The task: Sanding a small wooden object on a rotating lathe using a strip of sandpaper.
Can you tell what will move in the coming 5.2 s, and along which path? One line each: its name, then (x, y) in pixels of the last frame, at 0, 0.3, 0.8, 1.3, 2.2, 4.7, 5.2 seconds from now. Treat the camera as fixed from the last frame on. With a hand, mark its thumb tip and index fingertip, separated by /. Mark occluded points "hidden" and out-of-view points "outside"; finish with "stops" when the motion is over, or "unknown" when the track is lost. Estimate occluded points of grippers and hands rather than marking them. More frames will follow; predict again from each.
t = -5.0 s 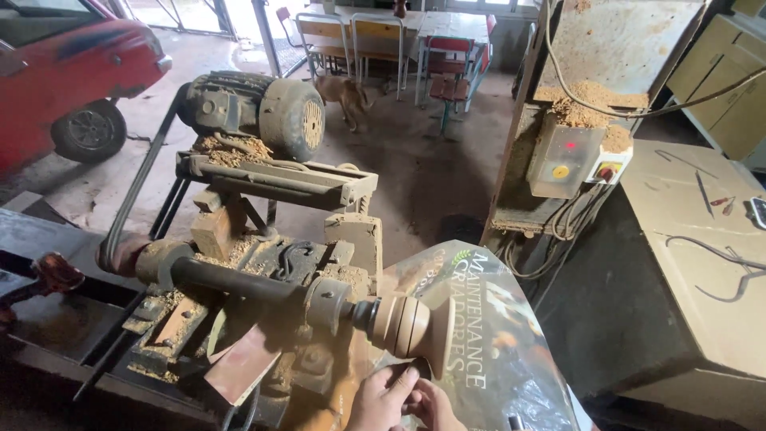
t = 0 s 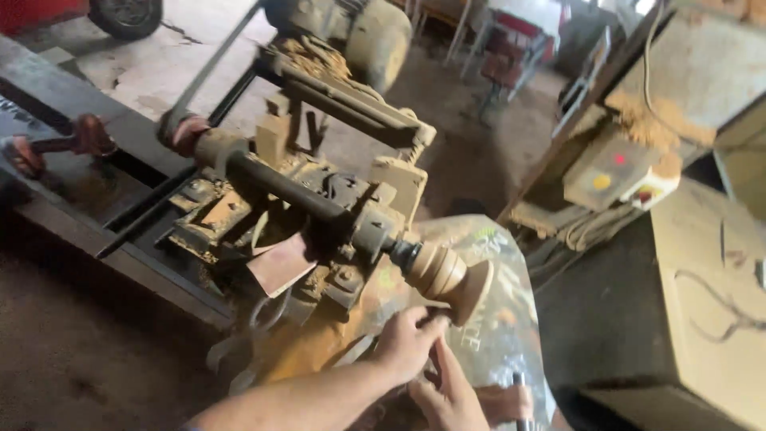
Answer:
small folded sandpaper strip: (439, 315) (441, 312) (443, 321) (450, 334) (450, 334) hidden hidden
left hand: (442, 315)/(434, 311) (443, 317)/(422, 306) (442, 327)/(419, 318) (446, 339)/(449, 342) (447, 340)/(443, 337) unknown
right hand: (412, 375)/(434, 319) (415, 382)/(439, 325) (414, 375)/(432, 333) (435, 376)/(452, 342) (441, 375)/(454, 341) unknown

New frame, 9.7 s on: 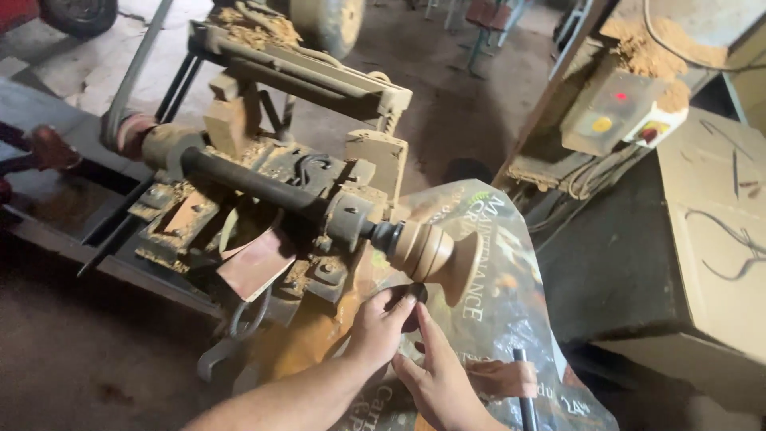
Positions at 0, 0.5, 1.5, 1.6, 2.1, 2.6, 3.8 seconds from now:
small folded sandpaper strip: (418, 292) (435, 299) (444, 316) (445, 318) (453, 332) (458, 335) (470, 282)
left hand: (411, 296)/(389, 289) (428, 308)/(420, 324) (437, 328)/(439, 320) (441, 326)/(444, 322) (440, 331)/(456, 327) (444, 342)/(459, 332) (393, 399)/(397, 387)
right hand: (398, 356)/(419, 303) (409, 359)/(437, 307) (432, 359)/(444, 318) (436, 359)/(445, 320) (458, 351)/(467, 329) (461, 345)/(458, 323) (466, 295)/(469, 270)

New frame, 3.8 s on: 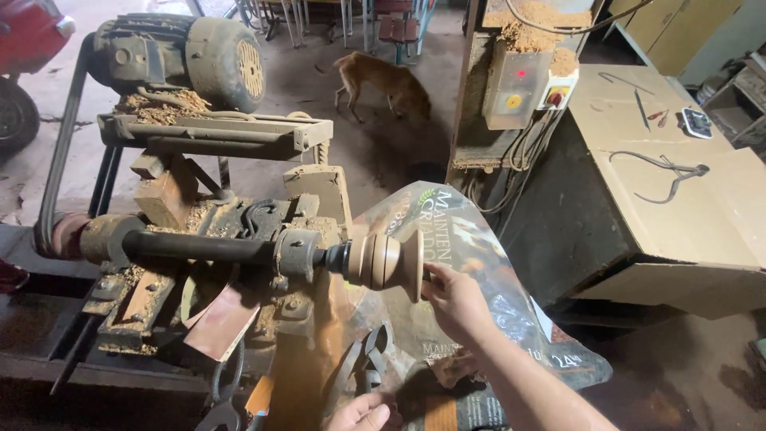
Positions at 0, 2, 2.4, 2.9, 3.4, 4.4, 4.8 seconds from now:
small folded sandpaper strip: (425, 275) hidden (423, 285) (420, 296) (422, 296) (428, 285) (429, 284)
right hand: (424, 288)/(423, 265) (426, 299)/(418, 278) (418, 303)/(414, 290) (417, 298)/(405, 292) (418, 294)/(406, 289) (430, 285)/(421, 271) (429, 283)/(420, 273)

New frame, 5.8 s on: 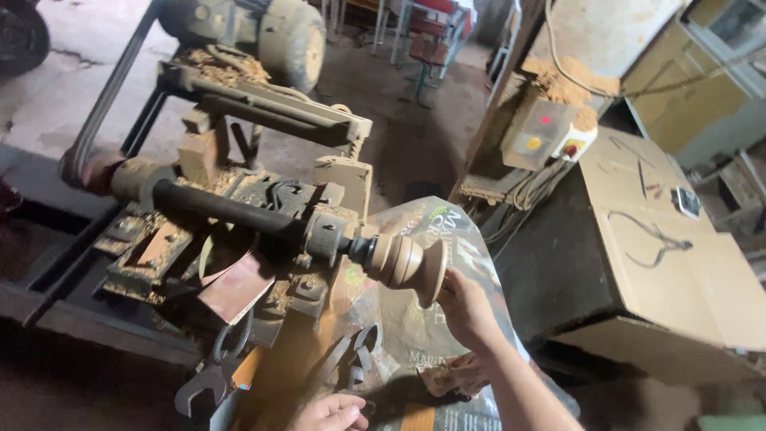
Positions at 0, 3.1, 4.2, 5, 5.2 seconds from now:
small folded sandpaper strip: hidden (392, 326) (415, 294) (417, 308) (414, 305)
left hand: (356, 407)/(365, 406) (387, 316)/(394, 339) (415, 298)/(407, 322) (419, 308)/(407, 311) (416, 307)/(398, 310)
right hand: (433, 288)/(429, 280) (417, 340)/(403, 329) (418, 305)/(401, 321) (426, 309)/(416, 329) (422, 310)/(408, 324)

